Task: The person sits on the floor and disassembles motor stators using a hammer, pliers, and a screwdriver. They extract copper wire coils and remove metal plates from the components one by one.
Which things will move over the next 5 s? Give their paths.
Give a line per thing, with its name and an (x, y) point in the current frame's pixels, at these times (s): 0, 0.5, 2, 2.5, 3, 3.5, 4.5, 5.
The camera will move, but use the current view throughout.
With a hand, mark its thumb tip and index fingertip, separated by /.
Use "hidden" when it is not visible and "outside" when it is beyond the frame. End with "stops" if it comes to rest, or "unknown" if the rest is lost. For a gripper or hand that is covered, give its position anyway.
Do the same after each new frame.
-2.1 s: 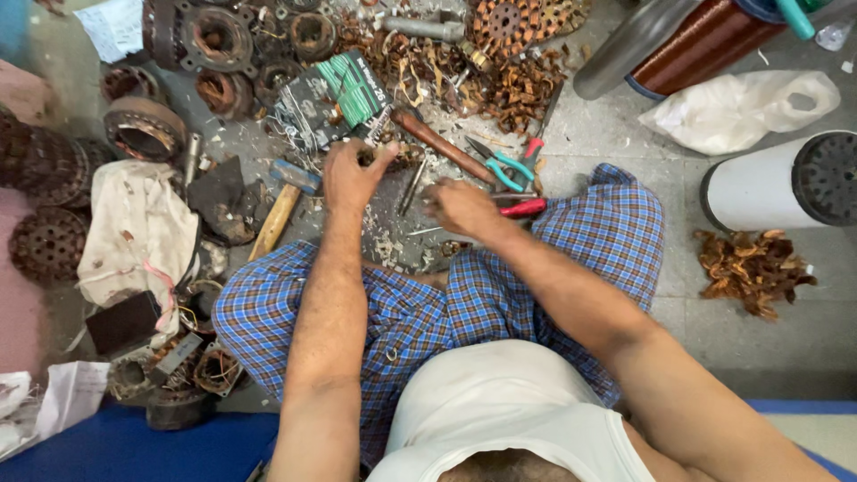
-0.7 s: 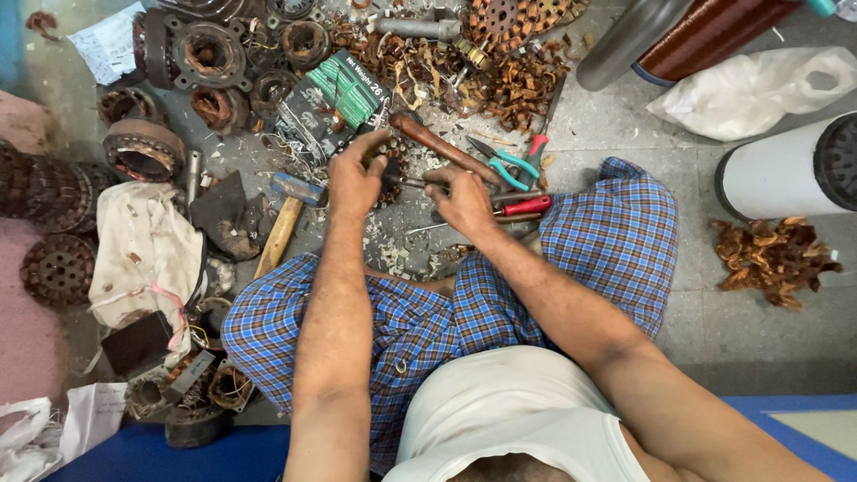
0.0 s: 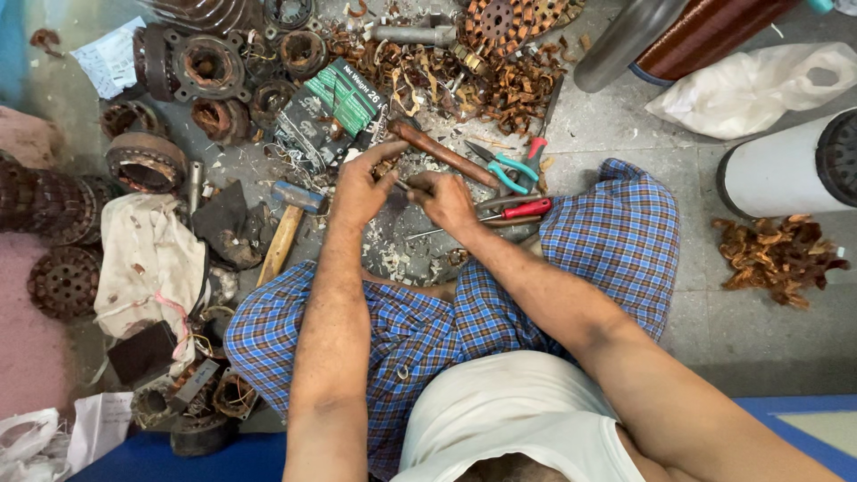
red-handled screwdriver: (482, 220) (478, 220) (478, 229) (499, 190) (496, 187) (486, 188) (476, 198) (488, 187)
dark metal chisel: (412, 190) (465, 229) stops
left hand: (402, 176)/(406, 144) (412, 199)/(390, 166) (402, 187)/(379, 151) (408, 182)/(386, 158) (406, 181)/(385, 159) (407, 182)/(388, 158) (404, 186)/(380, 172) (404, 197)/(379, 162)
right hand: (409, 194)/(408, 186) (493, 222)/(487, 198) (494, 237)/(494, 224) (506, 202)/(503, 174) (499, 202)/(500, 176) (487, 190)/(477, 178) (494, 211)/(461, 189) (505, 196)/(492, 176)

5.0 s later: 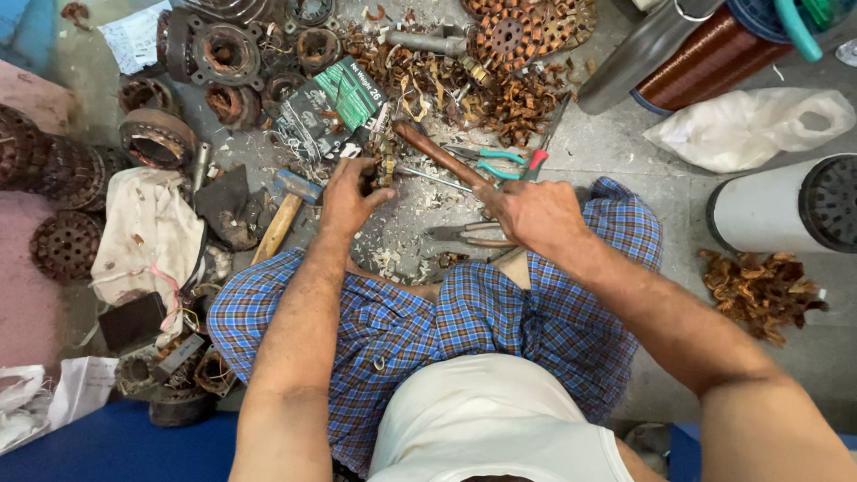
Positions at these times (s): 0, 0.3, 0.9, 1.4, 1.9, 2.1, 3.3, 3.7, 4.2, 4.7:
small motor stator with copper windings: (378, 173) (376, 172) (380, 167) (377, 174) (377, 175) (376, 173) (377, 188) (380, 177) (398, 184) (400, 180)
red-handled screwdriver: (475, 193) (471, 186) (471, 176) (468, 184) (476, 193) (479, 178) (469, 206) (479, 186) (476, 197) (499, 198)
left hand: (395, 197)/(374, 160) (394, 199)/(373, 144) (395, 203)/(379, 140) (389, 212)/(386, 141) (398, 205)/(388, 145) (396, 205)/(372, 133) (387, 219)/(390, 151) (398, 209)/(375, 136) (407, 224)/(408, 149) (409, 222)/(407, 144)
right hand: (493, 204)/(483, 183) (484, 200)/(474, 180) (480, 192)/(491, 182) (485, 199)/(467, 184) (491, 210)/(479, 199) (508, 198)/(496, 184) (482, 211)/(458, 200) (506, 206)/(490, 191) (481, 210)/(465, 194) (528, 216)/(513, 204)

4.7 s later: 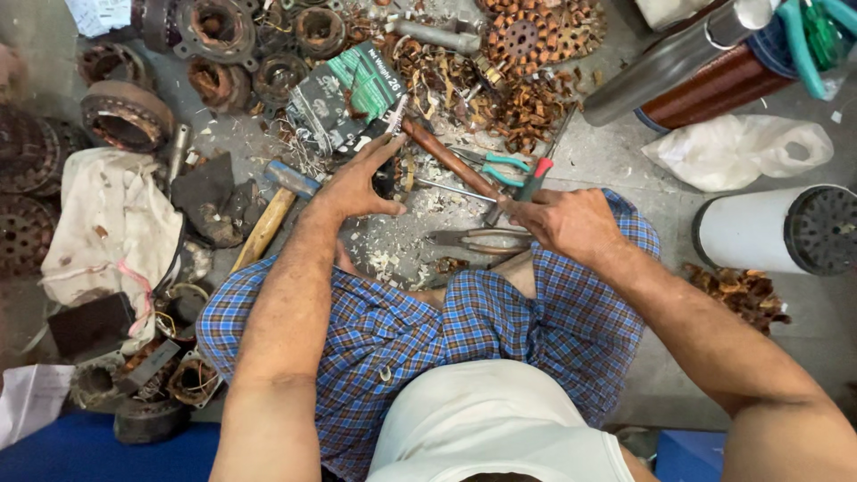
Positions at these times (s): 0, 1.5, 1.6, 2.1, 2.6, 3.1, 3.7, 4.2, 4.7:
red-handled screwdriver: (495, 201) (487, 207) (481, 194) (492, 195) (493, 195) (492, 191) (465, 199) (483, 192) (496, 196)
right hand: (523, 220)/(508, 207) (500, 220)/(473, 201) (515, 217)/(483, 197) (515, 211)/(505, 200) (517, 214)/(509, 204) (511, 210)/(498, 199) (463, 202)/(446, 197) (508, 208)/(487, 194) (526, 212)/(516, 204)

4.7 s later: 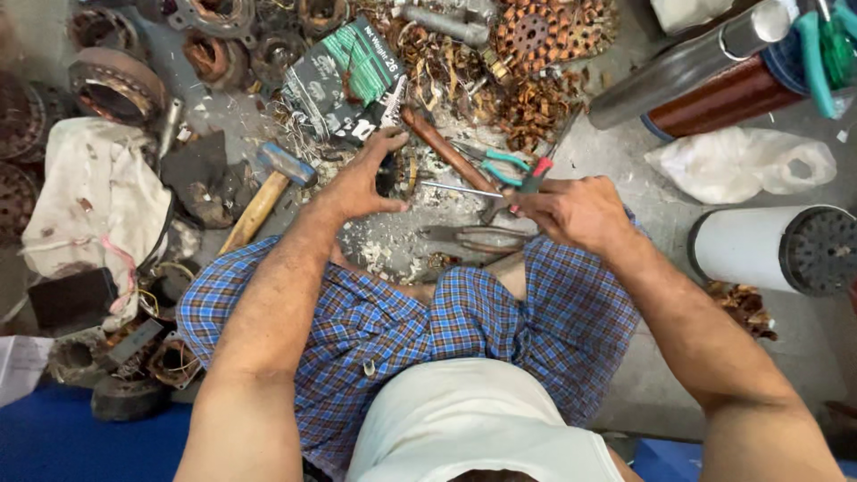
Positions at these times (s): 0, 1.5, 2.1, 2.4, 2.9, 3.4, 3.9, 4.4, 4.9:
red-handled screwdriver: (499, 197) (492, 180) (502, 191) (502, 195) (497, 196) (489, 196) (507, 194) (498, 200) (497, 193)
left hand: (404, 214)/(406, 136) (398, 213)/(409, 134) (422, 202)/(401, 122) (415, 211)/(408, 131) (413, 213)/(412, 137) (410, 206)/(409, 128) (410, 216)/(418, 132) (414, 208)/(416, 134) (415, 206)/(417, 134)
right hand: (529, 216)/(519, 207) (521, 203)/(498, 186) (532, 217)/(519, 195) (528, 221)/(514, 199) (511, 218)/(500, 200) (496, 220)/(481, 203) (537, 215)/(523, 199) (519, 221)/(505, 203) (521, 215)/(503, 199)

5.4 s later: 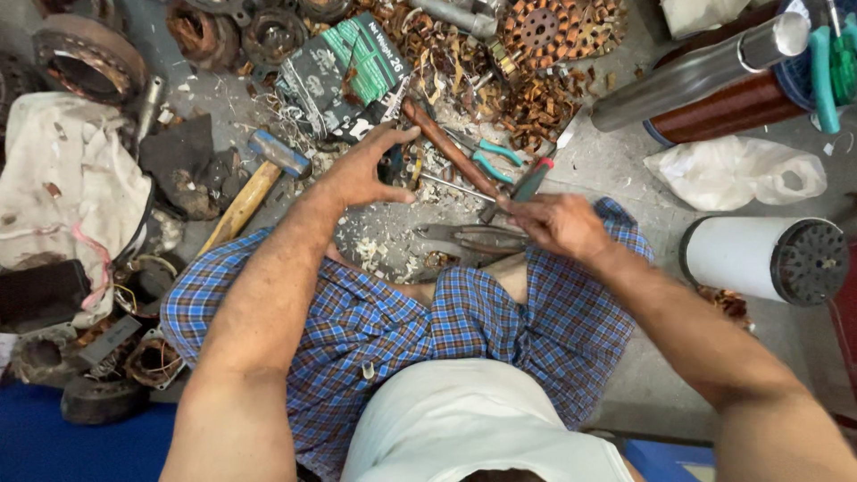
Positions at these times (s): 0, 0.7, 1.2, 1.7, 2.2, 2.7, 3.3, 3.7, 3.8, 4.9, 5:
red-handled screwdriver: (494, 199) (499, 207) (498, 204) (505, 199) (503, 203) (503, 203) (502, 179) (503, 192) (496, 203) (508, 191) (509, 189)
right hand: (506, 220)/(489, 202) (526, 232)/(511, 213) (501, 226)/(494, 210) (535, 228)/(521, 207) (532, 229)/(518, 212) (533, 228)/(520, 208) (508, 195)/(488, 188) (511, 214)/(500, 200) (499, 231)/(483, 216) (536, 219)/(524, 200) (527, 220)/(515, 200)

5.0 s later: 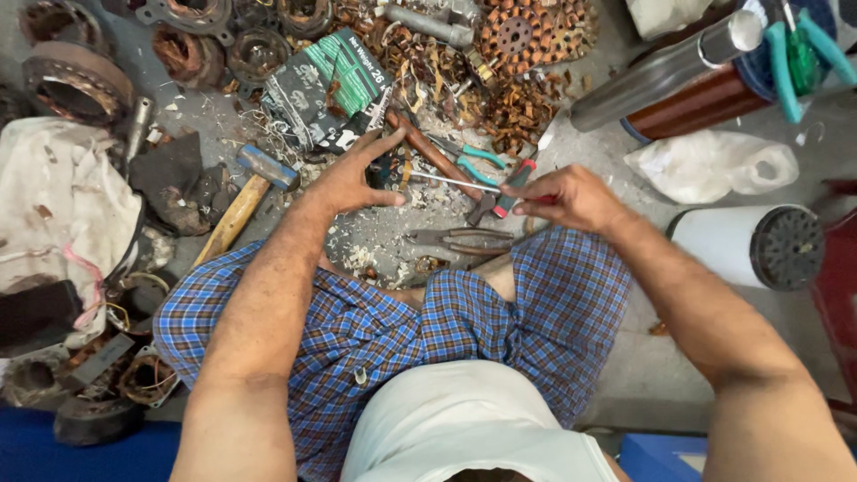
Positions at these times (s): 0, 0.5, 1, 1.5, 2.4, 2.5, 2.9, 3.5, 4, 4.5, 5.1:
red-handled screwdriver: (493, 189) (494, 169) (486, 173) (486, 194) (493, 201) (494, 199) (494, 190) (485, 180) (488, 186) (480, 200) (495, 185)
left hand: (404, 209)/(403, 132) (405, 210)/(404, 132) (406, 209)/(404, 133) (399, 212)/(404, 136) (406, 211)/(405, 139) (405, 214)/(406, 140) (405, 212)/(404, 138) (406, 214)/(405, 139) (405, 211)/(409, 135) (400, 214)/(405, 139) (404, 208)/(383, 134)
right hand: (512, 218)/(499, 200) (513, 190)/(500, 176) (502, 184)/(486, 187) (500, 214)/(490, 198) (518, 223)/(509, 208) (516, 223)/(507, 207) (518, 216)/(506, 197) (494, 189)/(484, 183) (499, 205)/(489, 191) (506, 216)/(492, 204) (524, 211)/(512, 193)

